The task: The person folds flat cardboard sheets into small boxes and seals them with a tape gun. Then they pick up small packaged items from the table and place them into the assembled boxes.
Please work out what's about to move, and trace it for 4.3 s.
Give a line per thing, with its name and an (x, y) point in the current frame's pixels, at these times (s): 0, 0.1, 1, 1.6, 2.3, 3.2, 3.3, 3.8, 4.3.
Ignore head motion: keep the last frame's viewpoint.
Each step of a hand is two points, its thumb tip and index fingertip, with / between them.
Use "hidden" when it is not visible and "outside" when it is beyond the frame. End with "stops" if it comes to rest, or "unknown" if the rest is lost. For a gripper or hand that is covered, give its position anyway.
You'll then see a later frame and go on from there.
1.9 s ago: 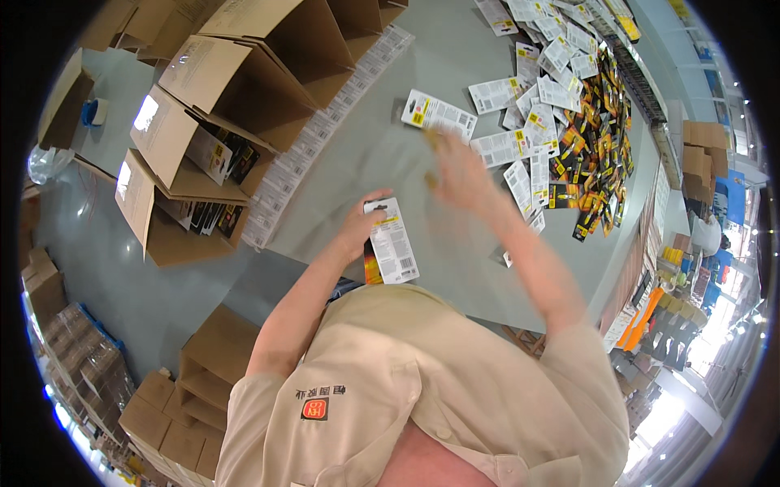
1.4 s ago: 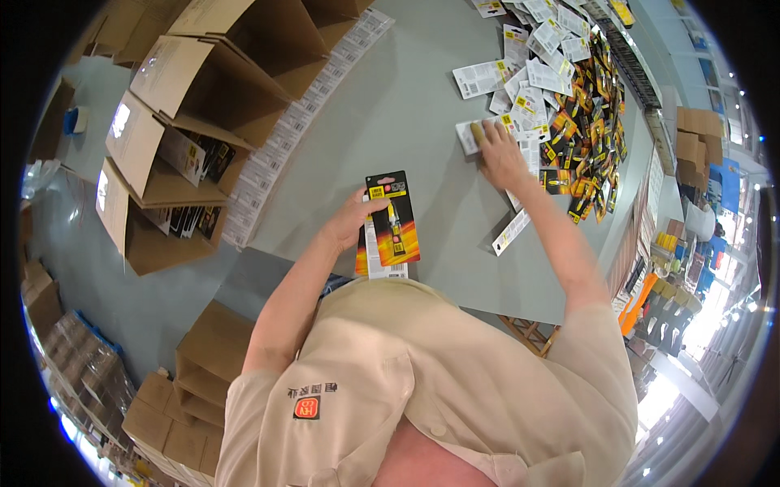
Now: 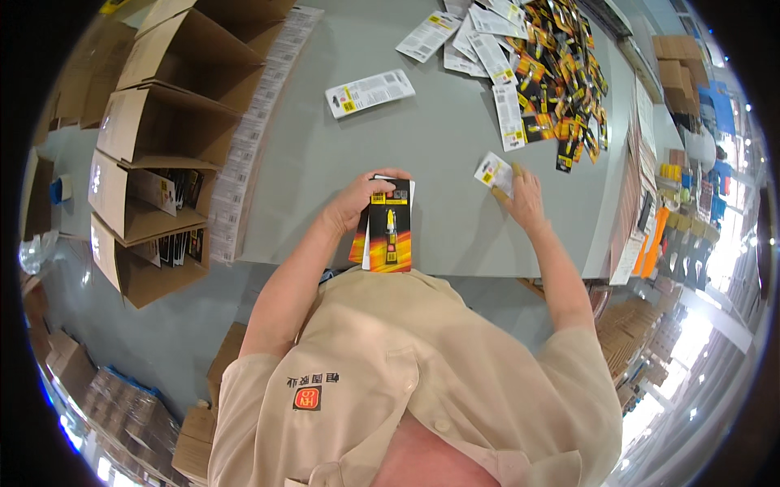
stack of glue blister packs: (385, 226) (379, 231) (358, 234) (366, 237) (390, 224) (362, 233) (365, 232) (371, 229) (349, 220)
glue blister pack: (497, 175) (487, 180) (371, 231) (376, 235) hidden hidden hidden hidden hidden
glue blister pack: (369, 93) (369, 93) (379, 147) (389, 189) hidden hidden hidden hidden hidden
glue blister pack: (509, 116) (509, 116) (509, 116) (509, 116) (392, 237) hidden hidden hidden hidden
glue blister pack: hidden hidden hidden hidden (449, 160) (370, 237) (370, 238) hidden hidden
glue blister pack: hidden hidden hidden hidden (481, 63) (481, 63) (476, 71) (455, 99) (437, 135)
glue blister pack: hidden hidden hidden hidden hidden hidden hidden (391, 201) (366, 229)
left hand: (395, 183)/(410, 179) (390, 180)/(403, 182) (358, 184)/(372, 180) (364, 175)/(381, 180) (400, 197)/(412, 188) (367, 199)/(377, 191) (364, 198)/(372, 192) (386, 184)/(399, 182) (366, 179)/(380, 179)
right hand: (497, 186)/(512, 163) (488, 185)/(502, 167) (384, 140)/(401, 110) (405, 171)/(420, 161) (429, 234)/(423, 217) (450, 90)/(487, 69) (463, 53)/(505, 48) (429, 189)/(407, 166) (448, 142)/(450, 127)

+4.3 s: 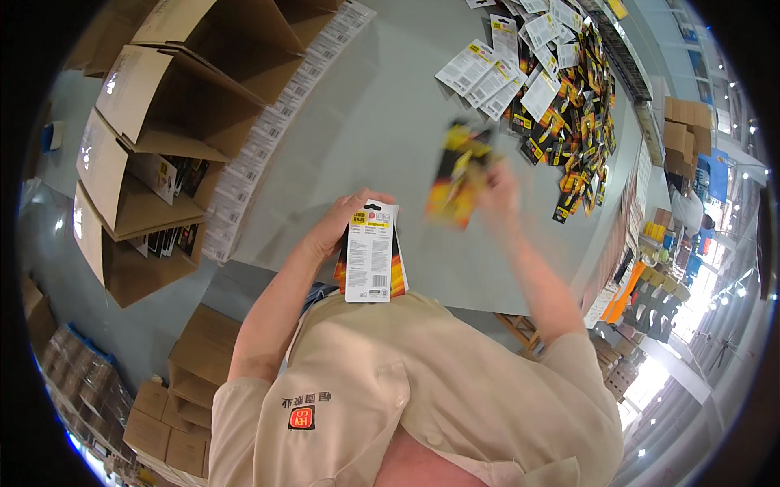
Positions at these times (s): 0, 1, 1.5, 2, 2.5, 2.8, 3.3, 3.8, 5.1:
stack of glue blister packs: (370, 253) (378, 274) (359, 210) (361, 215) (361, 203) (332, 212) (193, 113) stops
glue blister pack: (466, 66) (466, 66) (466, 66) (466, 66) (466, 66) (466, 66) (466, 66) (429, 75) (335, 242)
left hand: (381, 203)/(393, 203) (378, 237)/(372, 205) (373, 235)/(356, 186) (368, 225)/(388, 204) (387, 244)/(409, 209) (185, 85)/(146, 39) (146, 82)/(151, 88) (270, 255)/(286, 214) (332, 199)/(343, 194)
right hand: (465, 181)/(470, 165) (379, 277)/(380, 240) (379, 237)/(375, 196) (390, 235)/(393, 215) (381, 231)/(382, 215) (358, 194)/(349, 189) (224, 108)/(228, 119) (424, 90)/(416, 76) (389, 197)/(394, 184)

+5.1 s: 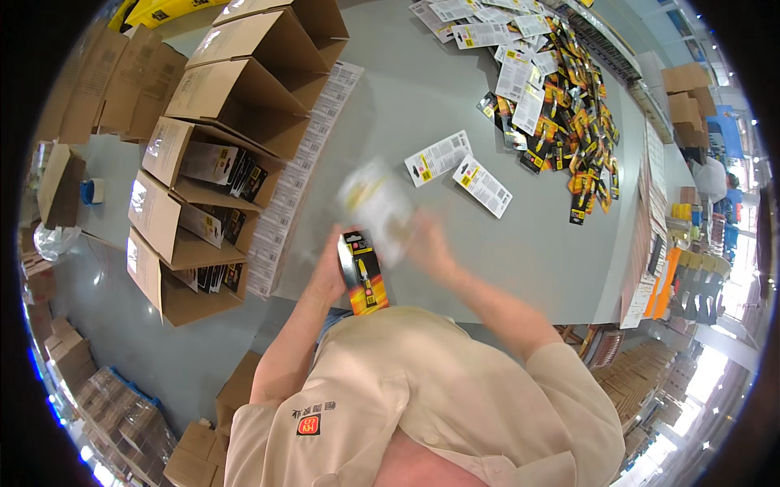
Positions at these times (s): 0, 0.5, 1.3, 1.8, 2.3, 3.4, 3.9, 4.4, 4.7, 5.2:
stack of glue blister packs: (363, 273) (367, 280) (385, 286) (376, 275) (353, 276) (380, 276) (373, 280) (363, 281) (359, 285) (381, 278)
glue blister pack: (378, 212) (369, 278) hidden hidden hidden hidden hidden hidden hidden hidden
glue blister pack: (483, 186) (446, 222) hidden hidden hidden hidden hidden hidden hidden hidden
glue blister pack: (438, 158) (438, 158) (388, 287) (383, 275) hidden hidden hidden hidden hidden hidden
glue blister pack: hidden hidden hidden (469, 129) (357, 271) hidden hidden hidden hidden hidden
glue blister pack: hidden hidden hidden (501, 150) (474, 172) (386, 277) (377, 282) hidden hidden hidden
glue blister pack: hidden hidden hidden hidden (464, 153) (445, 181) (325, 214) (364, 279) (361, 285) hidden
glue blister pack: hidden hidden hidden hidden hidden (468, 163) (411, 134) (411, 134) (410, 153) (385, 278)
left hand: (356, 235)/(366, 231) (366, 243)/(376, 236) (395, 252)/(401, 242) (375, 244)/(372, 232) (359, 241)/(361, 233) (382, 236)/(390, 232) (372, 248)/(378, 237) (360, 246)/(365, 237) (353, 246)/(361, 237) (387, 243)/(395, 231)
right hand: (403, 226)/(408, 215) (447, 224)/(452, 210) (483, 158)/(500, 136) (468, 150)/(490, 130) (374, 287)/(375, 268) (435, 195)/(455, 182) (368, 200)/(388, 199) (366, 266)/(381, 254) (420, 165)/(422, 167) (401, 250)/(412, 238)

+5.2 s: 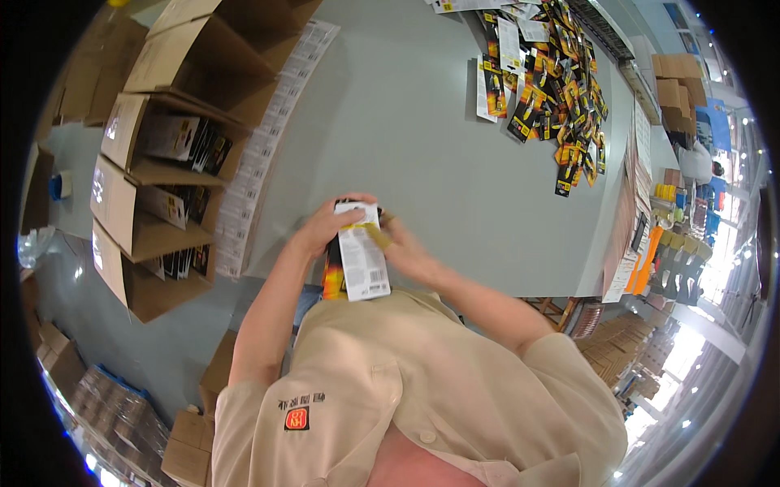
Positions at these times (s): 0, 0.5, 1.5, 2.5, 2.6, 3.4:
glue blister pack: hidden (387, 183) (337, 257) hidden hidden hidden
glue blister pack: hidden (479, 93) (369, 247) hidden hidden hidden
glue blister pack: hidden (472, 53) (442, 82) (371, 250) (371, 250) hidden
glue blister pack: hidden hidden hidden (528, 104) (527, 106) (374, 260)
left hand: (363, 213)/(371, 200) (359, 198)/(366, 200) (340, 220)/(350, 203) (377, 213)/(385, 206) stops
right hand: (378, 221)/(390, 207) (407, 191)/(416, 184) (421, 109)/(443, 101) (486, 122)/(518, 117) (495, 118)/(528, 112) (375, 240)/(404, 197)

